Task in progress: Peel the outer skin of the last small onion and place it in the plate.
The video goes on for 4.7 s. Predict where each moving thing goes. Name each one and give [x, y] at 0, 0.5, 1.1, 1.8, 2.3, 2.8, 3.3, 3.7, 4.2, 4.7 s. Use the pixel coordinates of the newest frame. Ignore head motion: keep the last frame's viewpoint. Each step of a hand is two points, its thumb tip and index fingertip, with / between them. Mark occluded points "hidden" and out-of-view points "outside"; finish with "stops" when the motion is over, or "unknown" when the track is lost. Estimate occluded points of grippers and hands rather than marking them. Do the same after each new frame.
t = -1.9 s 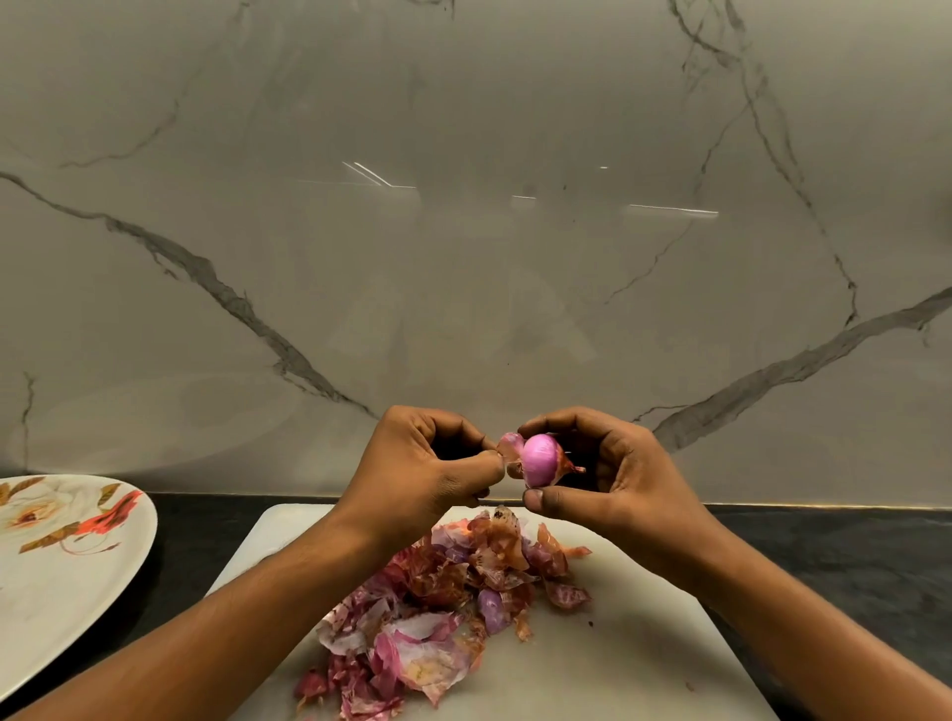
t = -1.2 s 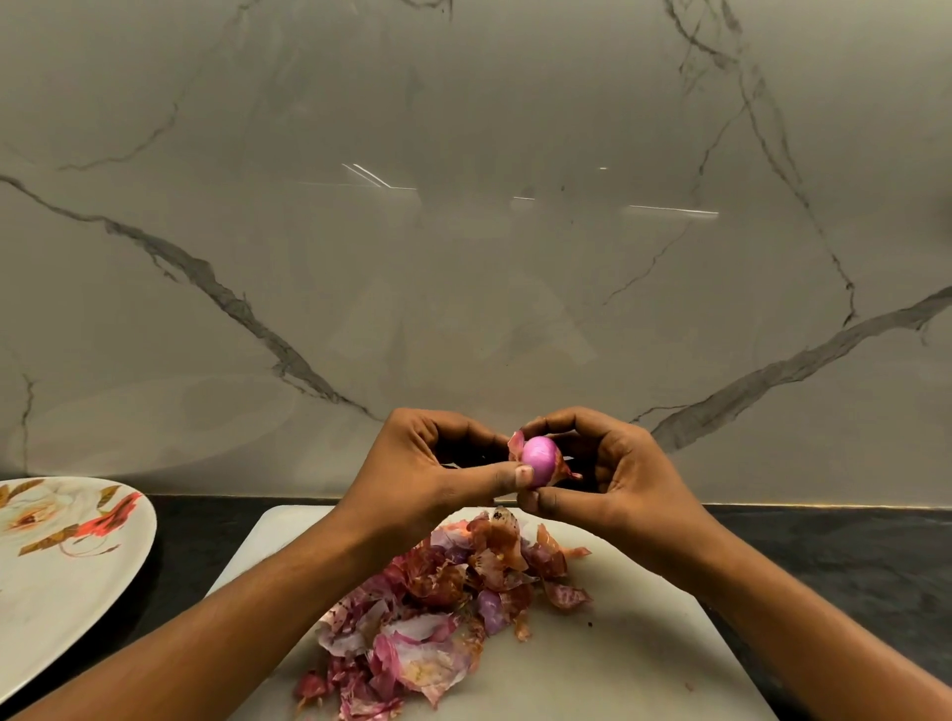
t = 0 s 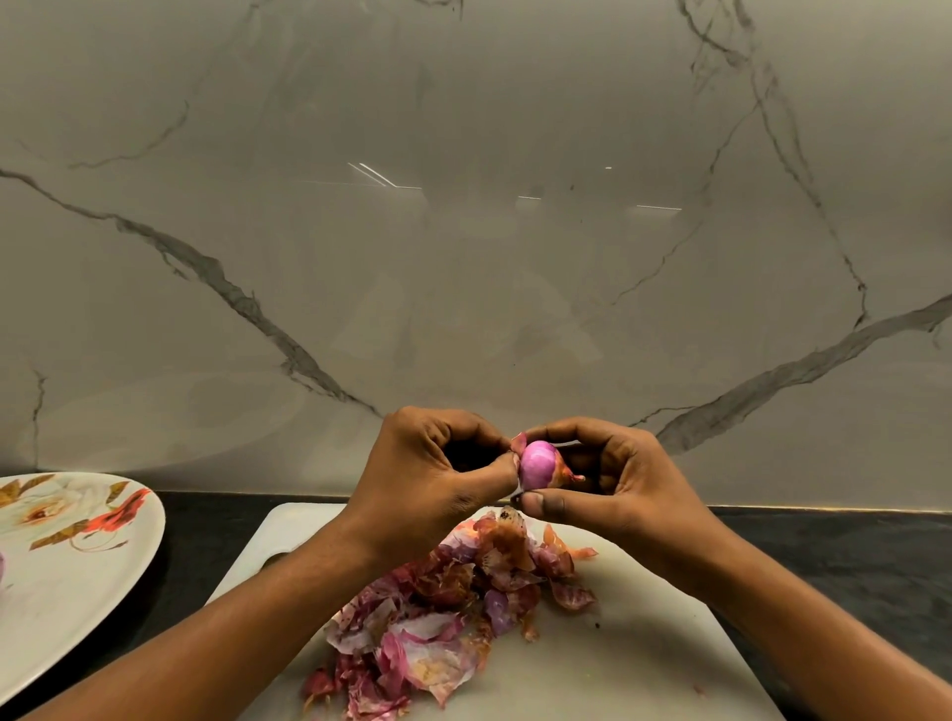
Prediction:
small purple onion: [541, 465] [552, 460] [559, 457] [554, 465] [556, 464] [550, 473] [543, 476] [544, 477] [555, 472] [555, 454]
left hand: [515, 458]/[523, 453] [491, 439]/[496, 443] [487, 472]/[510, 483] [529, 471]/[533, 439] [524, 466]/[529, 446] [527, 468]/[529, 466] [503, 456]/[509, 465] [528, 465]/[523, 460] [503, 451]/[504, 466] [511, 462]/[522, 451]
right hand: [531, 511]/[524, 443] [542, 503]/[533, 438] [555, 501]/[545, 436] [548, 510]/[539, 440] [548, 512]/[538, 442] [540, 514]/[530, 449] [538, 518]/[527, 454] [535, 516]/[526, 454] [546, 512]/[541, 448] [546, 495]/[542, 434]

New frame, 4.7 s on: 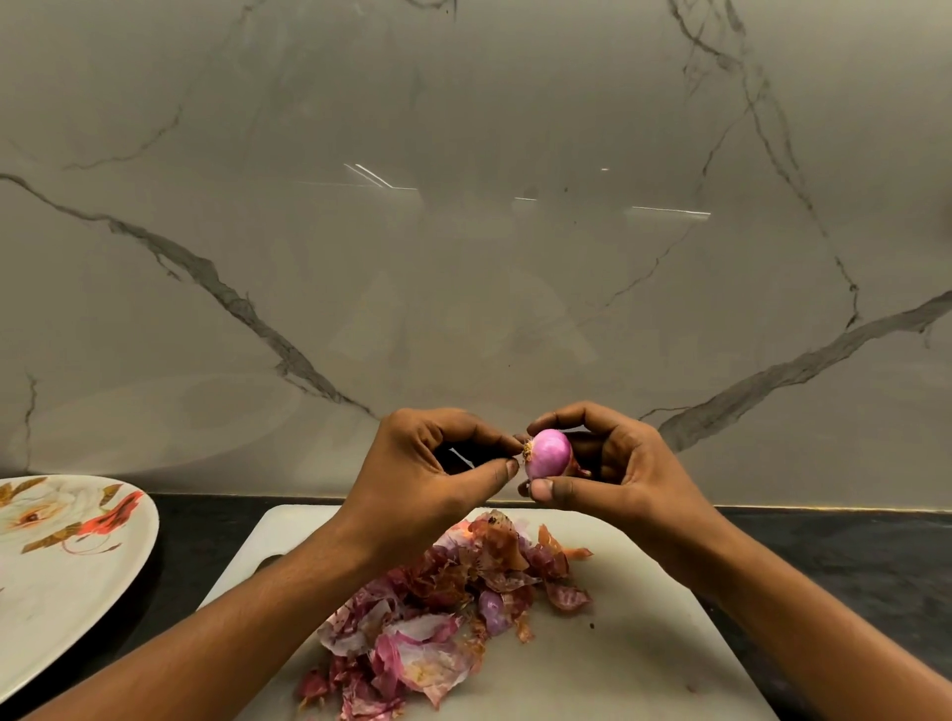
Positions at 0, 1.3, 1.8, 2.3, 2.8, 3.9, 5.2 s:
left hand: [506, 463]/[516, 451] [504, 454]/[510, 459] [502, 458]/[510, 470] [521, 462]/[530, 431] [513, 457]/[519, 440] [502, 471]/[501, 463] [507, 459]/[513, 461]
right hand: [540, 496]/[537, 434] [545, 485]/[532, 429] [536, 480]/[516, 438] [549, 444]/[514, 442] [549, 453]/[512, 439] [530, 486]/[524, 456] [518, 509]/[517, 453]

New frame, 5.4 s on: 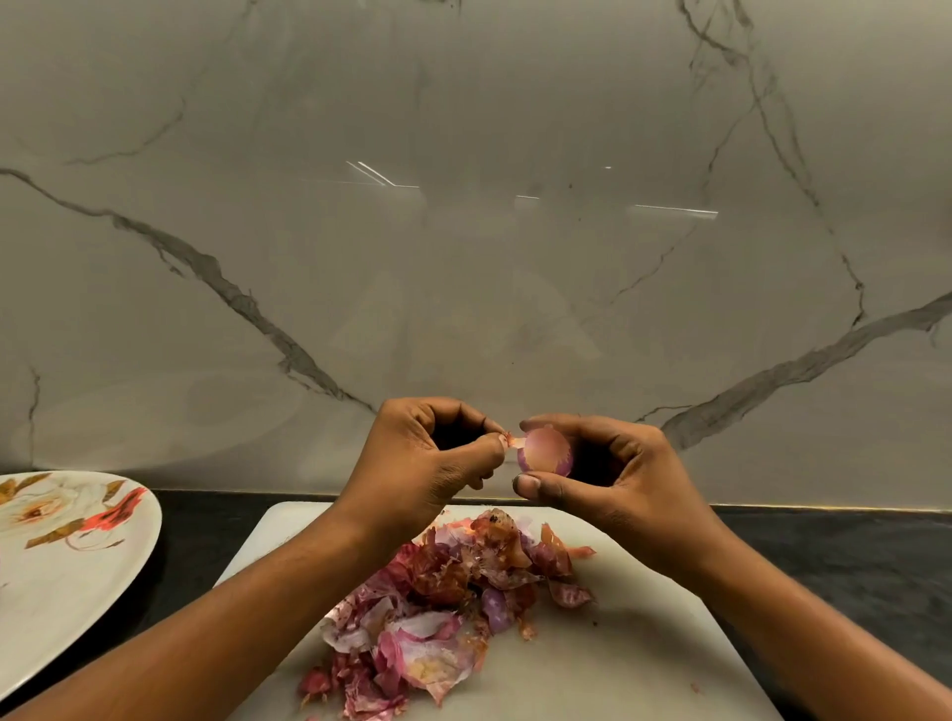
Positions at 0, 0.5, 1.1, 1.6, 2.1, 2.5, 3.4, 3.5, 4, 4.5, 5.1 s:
small purple onion: [544, 453] [556, 434] [547, 446] [539, 468] [539, 475] [538, 473] [536, 470] [535, 472] [545, 454] [565, 437] [545, 434]
left hand: [496, 442]/[501, 447] [471, 425]/[481, 427] [489, 452]/[510, 448] [515, 457]/[520, 446] [506, 460]/[514, 453] [514, 462]/[515, 452] [510, 457]/[516, 451] [507, 459]/[514, 455] [492, 444]/[497, 446] [481, 430]/[480, 431] [507, 453]/[503, 454]
right hand: [534, 492]/[529, 424] [550, 467]/[542, 411] [554, 478]/[540, 425] [543, 499]/[524, 438] [541, 506]/[523, 443] [541, 506]/[521, 440] [540, 503]/[523, 438] [536, 506]/[520, 443] [552, 496]/[537, 431] [552, 471]/[567, 415] [552, 477]/[546, 412]

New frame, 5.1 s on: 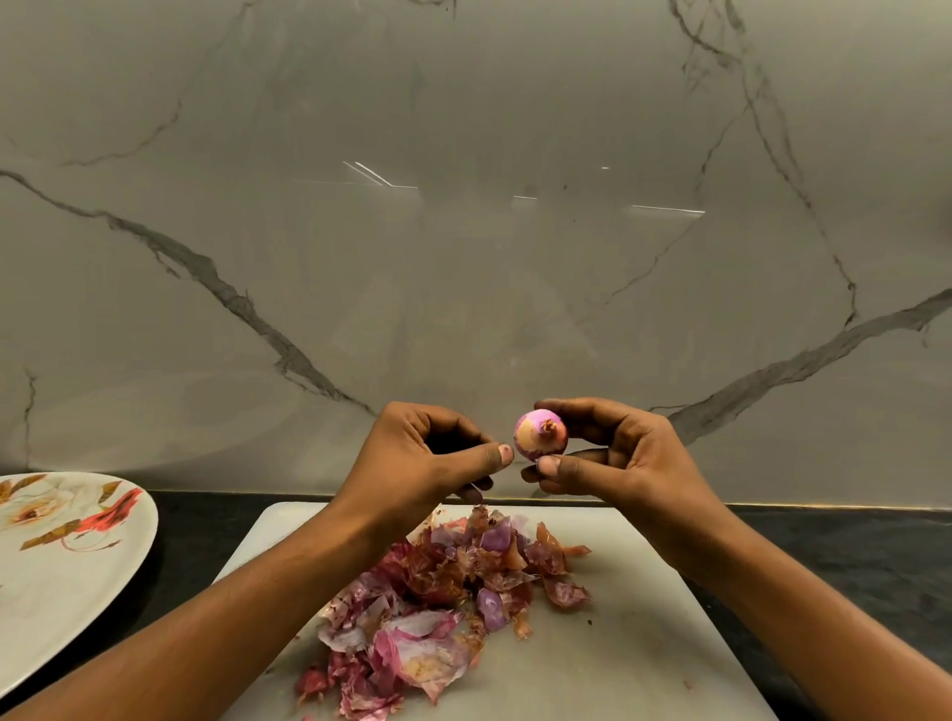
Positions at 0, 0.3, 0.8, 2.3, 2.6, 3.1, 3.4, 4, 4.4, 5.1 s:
small purple onion: [540, 434] [535, 456] [534, 460] [537, 461] [531, 472] [531, 468] [539, 446] [538, 451] stops
left hand: [503, 453]/[498, 454] [506, 450]/[508, 438] [499, 460]/[503, 445] [511, 461]/[517, 457] [507, 473]/[510, 478] [500, 456]/[495, 461] [469, 427]/[473, 437] [508, 451]/[510, 439] [515, 447]/[514, 448] [487, 432]/[496, 436]
right hand: [548, 476]/[542, 411] [533, 502]/[540, 436] [529, 501]/[528, 431] [527, 497]/[526, 429] [522, 505]/[518, 435] [526, 504]/[521, 437] [548, 493]/[537, 410] [535, 488]/[524, 419] [537, 469]/[519, 417] [549, 474]/[530, 429]

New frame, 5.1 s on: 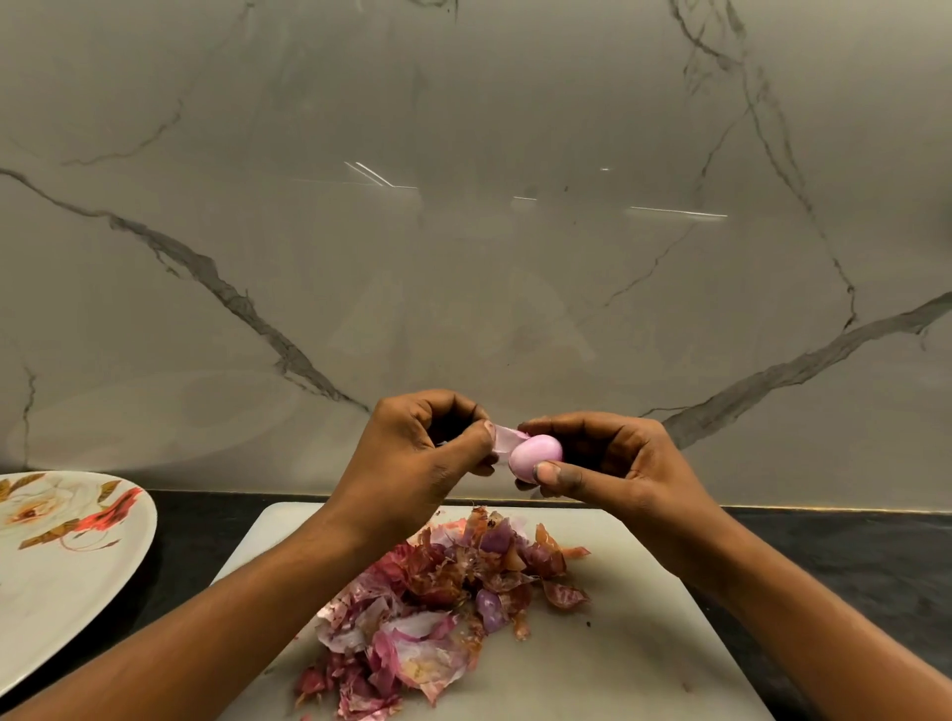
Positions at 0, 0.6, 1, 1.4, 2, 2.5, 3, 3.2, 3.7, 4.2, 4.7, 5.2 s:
left hand: [487, 433]/[495, 438] [482, 432]/[490, 441] [509, 449]/[518, 441] [494, 441]/[495, 443] [512, 461]/[509, 466] [510, 468]/[506, 467] [504, 464]/[510, 465] [506, 474]/[507, 477] [504, 475]/[502, 488] [518, 463]/[511, 464] [505, 455]/[507, 460] [504, 474]/[503, 482]
right hand: [548, 476]/[530, 430] [547, 477]/[531, 432] [539, 476]/[533, 442] [559, 434]/[530, 408] [558, 433]/[527, 425] [547, 474]/[529, 433] [549, 469]/[534, 430] [537, 480]/[527, 437] [537, 480]/[525, 440] [550, 469]/[529, 435] [554, 471]/[532, 435] [536, 485]/[524, 439]

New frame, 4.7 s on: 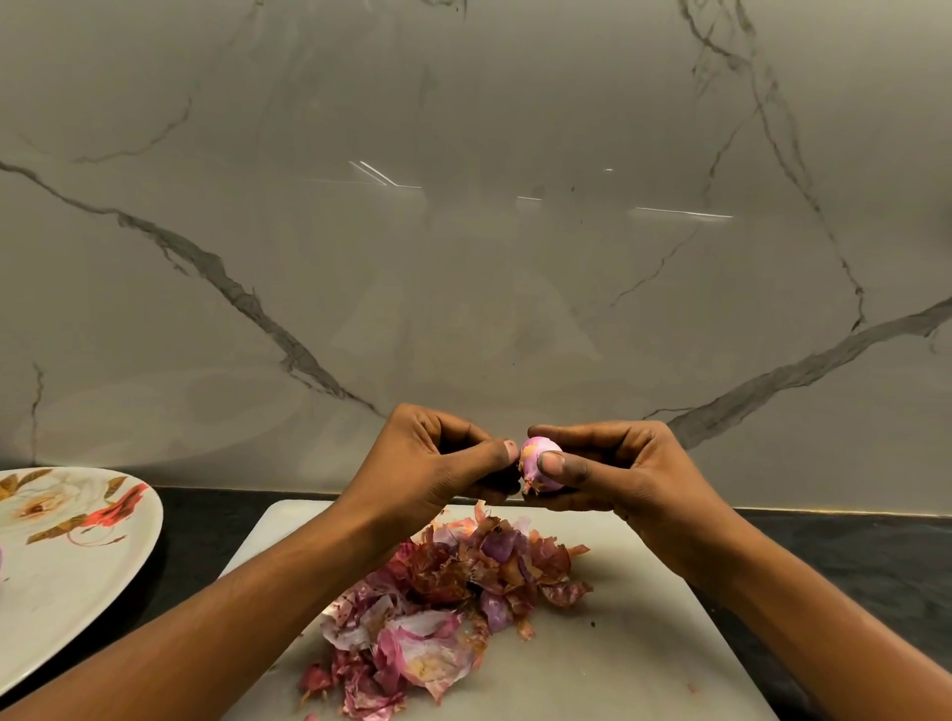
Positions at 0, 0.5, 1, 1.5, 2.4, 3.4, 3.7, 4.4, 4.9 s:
small purple onion: [541, 462] [533, 470] [537, 462] [546, 451] [541, 454] [554, 448] [573, 430] [542, 453] [560, 438]
left hand: [511, 454]/[513, 459] [509, 473]/[508, 482] [496, 463]/[498, 473] [502, 477]/[507, 470] [513, 476]/[516, 472] [488, 454]/[497, 461] [479, 446]/[482, 459] [514, 466]/[513, 458] [494, 461]/[502, 466]
right hand: [559, 470]/[537, 435] [541, 484]/[530, 438] [544, 466]/[534, 433] [558, 466]/[539, 423] [556, 479]/[537, 424] [565, 442]/[533, 425] [594, 422]/[553, 408] [549, 454]/[531, 429] [579, 432]/[543, 411]

